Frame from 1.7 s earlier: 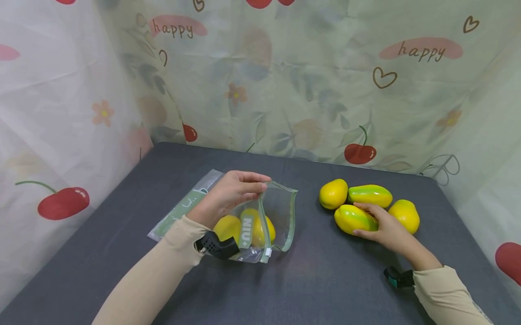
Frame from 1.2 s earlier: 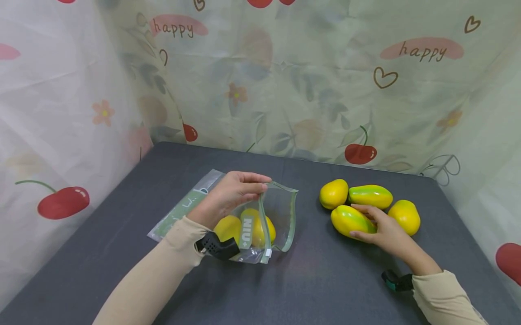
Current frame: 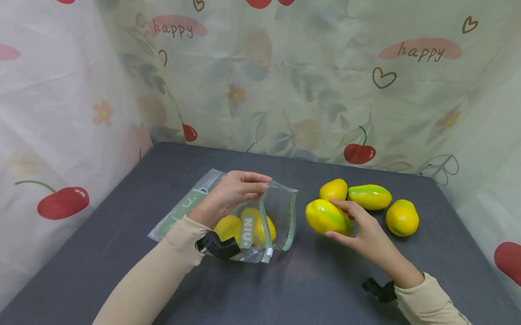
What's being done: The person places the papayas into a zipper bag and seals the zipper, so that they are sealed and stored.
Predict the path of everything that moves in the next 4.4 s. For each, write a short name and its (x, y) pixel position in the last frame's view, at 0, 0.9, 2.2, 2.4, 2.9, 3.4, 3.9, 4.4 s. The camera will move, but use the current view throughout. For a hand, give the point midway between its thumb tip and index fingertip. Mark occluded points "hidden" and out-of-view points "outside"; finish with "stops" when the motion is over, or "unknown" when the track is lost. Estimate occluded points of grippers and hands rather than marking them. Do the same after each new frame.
yellow-green papaya: (329, 218) (305, 236) (286, 234) (283, 234) (277, 234) (270, 234) (266, 233) (258, 231)
right hand: (326, 216) (299, 230) (292, 232) (290, 234) (290, 233) (286, 234) (283, 237) (280, 244)

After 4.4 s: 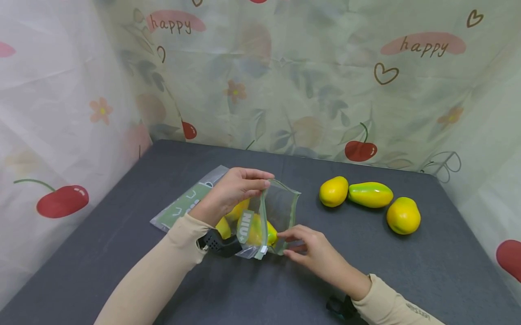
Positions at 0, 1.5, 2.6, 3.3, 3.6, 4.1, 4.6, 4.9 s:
yellow papaya: (404, 215) (404, 215) (403, 215) (403, 215) (403, 215) (408, 209) (399, 198) (386, 194)
right hand: (280, 243) (348, 191) (399, 200) (400, 205) (402, 207) (406, 201) (396, 192) (383, 191)

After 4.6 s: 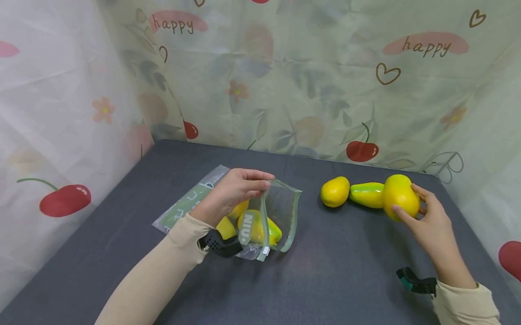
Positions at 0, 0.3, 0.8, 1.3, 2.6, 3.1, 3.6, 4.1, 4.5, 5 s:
yellow papaya: (401, 198) (388, 194) (363, 198) (330, 216) (292, 234) (284, 231) (278, 231) (271, 230) (268, 229) (264, 226)
right hand: (397, 192) (385, 191) (360, 197) (326, 217) (292, 232) (288, 231) (286, 234) (282, 236) (279, 237) (277, 238)

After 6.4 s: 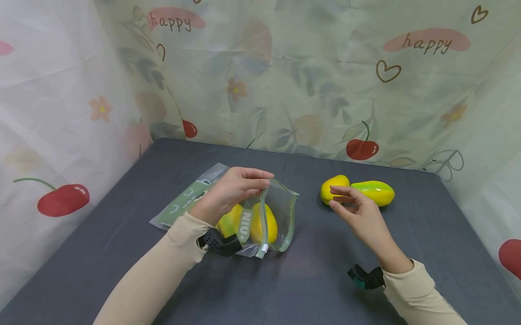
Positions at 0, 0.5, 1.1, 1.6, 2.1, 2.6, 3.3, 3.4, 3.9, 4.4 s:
yellow papaya: (335, 190) (335, 190) (334, 188) (331, 186) (330, 184) (329, 184) (325, 190) (325, 192) (323, 208) (308, 224)
right hand: (326, 194) (337, 185) (330, 184) (327, 182) (327, 181) (326, 182) (322, 190) (322, 192) (321, 209) (306, 224)

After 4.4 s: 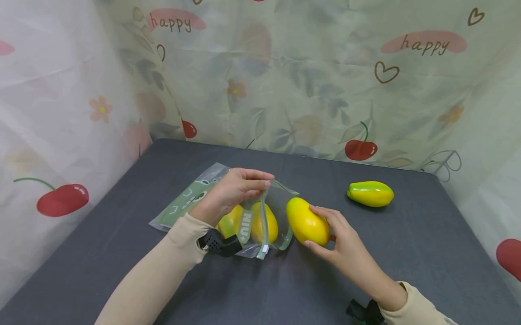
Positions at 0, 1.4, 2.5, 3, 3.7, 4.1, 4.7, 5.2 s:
yellow papaya: (308, 223) (283, 226) (276, 215) (271, 217) (268, 225) stops
right hand: (306, 224) (285, 227) (283, 221) (281, 223) (277, 230) (277, 230) (292, 217) (339, 180)

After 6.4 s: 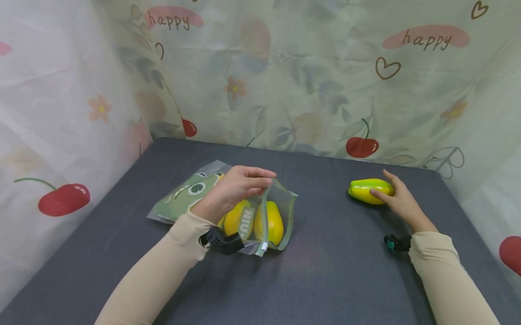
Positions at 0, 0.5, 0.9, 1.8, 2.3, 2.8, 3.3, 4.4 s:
yellow-green papaya: (372, 191) (370, 192) (368, 191) (355, 184) (345, 188) (337, 200) (323, 218) (300, 234)
right hand: (372, 177) (369, 182) (365, 182) (355, 176) (345, 182) (336, 194) (321, 211) (300, 228)

